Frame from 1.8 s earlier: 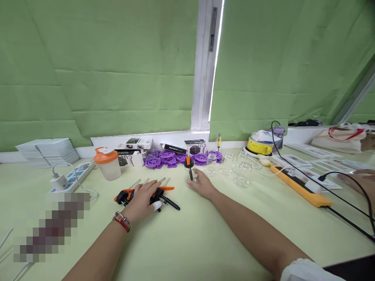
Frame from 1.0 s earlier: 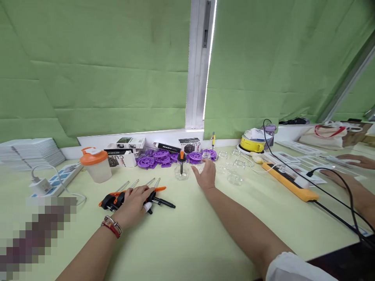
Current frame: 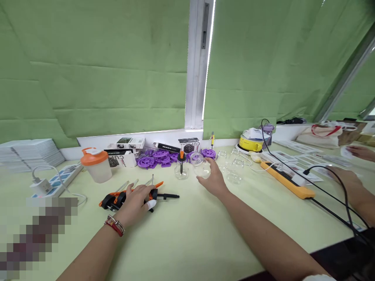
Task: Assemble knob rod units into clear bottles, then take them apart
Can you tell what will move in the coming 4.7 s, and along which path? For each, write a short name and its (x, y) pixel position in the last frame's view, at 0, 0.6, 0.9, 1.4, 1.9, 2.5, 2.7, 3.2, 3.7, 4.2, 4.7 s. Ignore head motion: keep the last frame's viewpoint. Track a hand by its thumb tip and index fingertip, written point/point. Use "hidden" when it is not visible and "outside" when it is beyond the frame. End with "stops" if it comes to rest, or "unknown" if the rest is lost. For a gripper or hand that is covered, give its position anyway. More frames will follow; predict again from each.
clear plastic bottle: (202, 167) (183, 189) (181, 193) (181, 193) (182, 195) (182, 194) (182, 194) (180, 190) stops
black and orange pump rod unit: (158, 195) (158, 187) (163, 191) stops
left hand: (152, 199)/(158, 189) (160, 194)/(158, 183) (165, 197)/(165, 186) (164, 194)/(164, 188) stops
right hand: (202, 175)/(206, 159) (197, 197)/(186, 179) (194, 201)/(181, 182) (195, 200)/(182, 184) (193, 202)/(184, 184) (191, 206)/(186, 182) (190, 202)/(189, 179) (191, 194)/(187, 174) (192, 185)/(186, 177) (190, 190)/(188, 182) (189, 192)/(187, 177)

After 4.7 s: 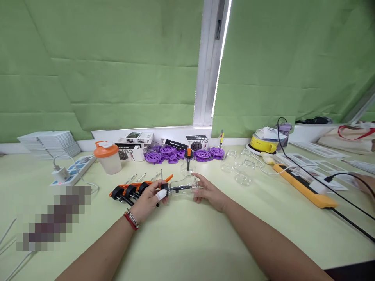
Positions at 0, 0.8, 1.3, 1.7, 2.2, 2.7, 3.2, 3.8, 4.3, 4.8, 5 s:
right hand: (194, 190)/(193, 174) (196, 183)/(190, 180) (196, 187)/(191, 178) (196, 188)/(193, 173) (195, 183)/(190, 181) (194, 188)/(191, 176) (194, 192)/(192, 174) (195, 191)/(192, 175) (195, 191)/(192, 172) (196, 186)/(191, 175) (195, 192)/(192, 173)

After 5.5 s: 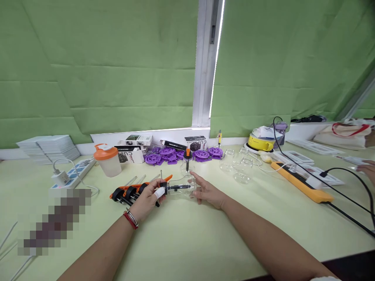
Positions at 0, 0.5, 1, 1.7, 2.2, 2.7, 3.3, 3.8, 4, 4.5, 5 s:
clear plastic bottle: (183, 187) (183, 188) (183, 188) (187, 191) (208, 167) (199, 163) stops
black and orange pump rod unit: (165, 187) (166, 188) (166, 188) (172, 190) (209, 157) (200, 153) stops
clear plastic bottle: (240, 177) (240, 177) (240, 177) (240, 177) (240, 177) (240, 177) (241, 174) (242, 172) (243, 167) (188, 182) (181, 190)
black and orange pump rod unit: (142, 189) (142, 189) (142, 189) (142, 189) (146, 192) (147, 196) (150, 197) (152, 197) (152, 195) (153, 185) (165, 191)
left hand: (166, 188)/(168, 184) (167, 189)/(168, 184) (167, 189)/(168, 184) (170, 195)/(172, 182) (146, 190)/(151, 181) (144, 202)/(155, 188) (147, 201)/(156, 186) (147, 205)/(158, 193) (149, 203)/(158, 190) (159, 193)/(159, 178) (169, 199)/(170, 183)
right hand: (194, 192)/(192, 171) (194, 185)/(189, 176) (194, 181)/(188, 178) (188, 206)/(184, 179) (205, 170)/(209, 162) (197, 167)/(201, 159) (224, 163)/(243, 153) (234, 176)/(250, 171) (232, 173)/(250, 167) (204, 188)/(192, 170) (198, 195)/(185, 178)

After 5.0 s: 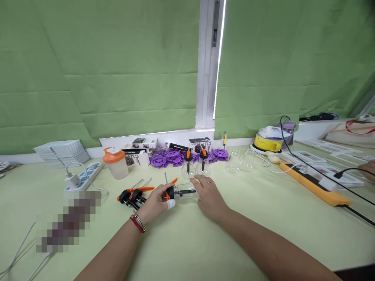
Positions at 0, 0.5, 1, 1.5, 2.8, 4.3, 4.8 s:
right hand: (205, 197)/(191, 180) (206, 199)/(192, 182) (204, 203)/(196, 180) (202, 186)/(199, 180) (203, 192)/(198, 176) (202, 191)/(199, 176) (202, 187)/(196, 181)

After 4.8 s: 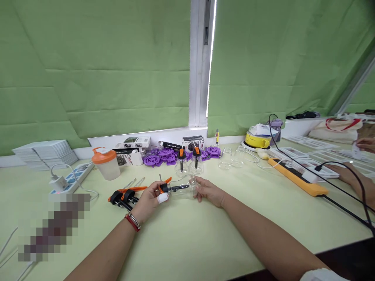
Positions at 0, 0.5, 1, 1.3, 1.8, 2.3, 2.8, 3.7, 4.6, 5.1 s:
clear plastic bottle: (183, 187) (184, 187) (183, 187) (184, 188) (183, 188) (183, 188) (183, 188) (183, 188) (187, 189) (212, 162)
black and orange pump rod unit: (165, 188) (165, 188) (165, 187) (166, 188) (165, 188) (164, 188) (165, 188) (164, 188) (167, 188) (211, 151)
left hand: (169, 195)/(167, 185) (169, 194)/(167, 185) (170, 195)/(167, 186) (171, 195)/(168, 187) (170, 196)/(168, 186) (170, 196)/(167, 187) (169, 195)/(167, 186) (168, 194)/(167, 185) (169, 196)/(169, 182) (140, 184)/(142, 175)
right hand: (195, 185)/(189, 179) (195, 187)/(190, 174) (195, 184)/(190, 173) (195, 183)/(190, 175) (195, 185)/(190, 175) (195, 186)/(191, 174) (194, 186)/(191, 173) (194, 179)/(188, 176) (191, 198)/(186, 175) (206, 169)/(213, 156)

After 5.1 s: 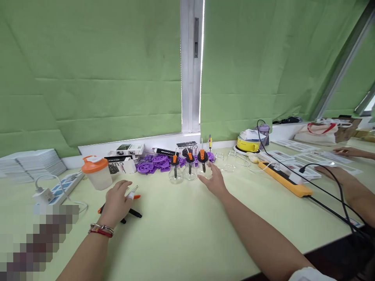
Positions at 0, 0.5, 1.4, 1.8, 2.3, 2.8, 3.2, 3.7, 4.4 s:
clear plastic bottle: (204, 168) (203, 169) (195, 167) stops
black and orange pump rod unit: (203, 157) (202, 159) (195, 158) stops
clear plastic bottle: (219, 166) (219, 166) (219, 166) (216, 164) (218, 159) (187, 186) (182, 197) (177, 201) (177, 201)
black and orange pump rod unit: (129, 208) (129, 208) (130, 205) (140, 207) (143, 209) (146, 203) (152, 198) (155, 201) (158, 201)
left hand: (132, 193)/(134, 183) (125, 200)/(127, 195) (131, 203)/(127, 203) (142, 204)/(142, 204) (147, 208)/(147, 194) (152, 214)/(155, 201) (160, 208)/(160, 195) (166, 213)/(167, 197) (167, 211)/(164, 201)
right hand: (199, 175)/(206, 162) (200, 175)/(206, 164) (208, 164)/(218, 157) (212, 170)/(223, 164) (213, 165)/(226, 159) (198, 200)/(192, 178) (196, 210)/(185, 188) (191, 215)/(180, 190) (189, 215)/(182, 186)

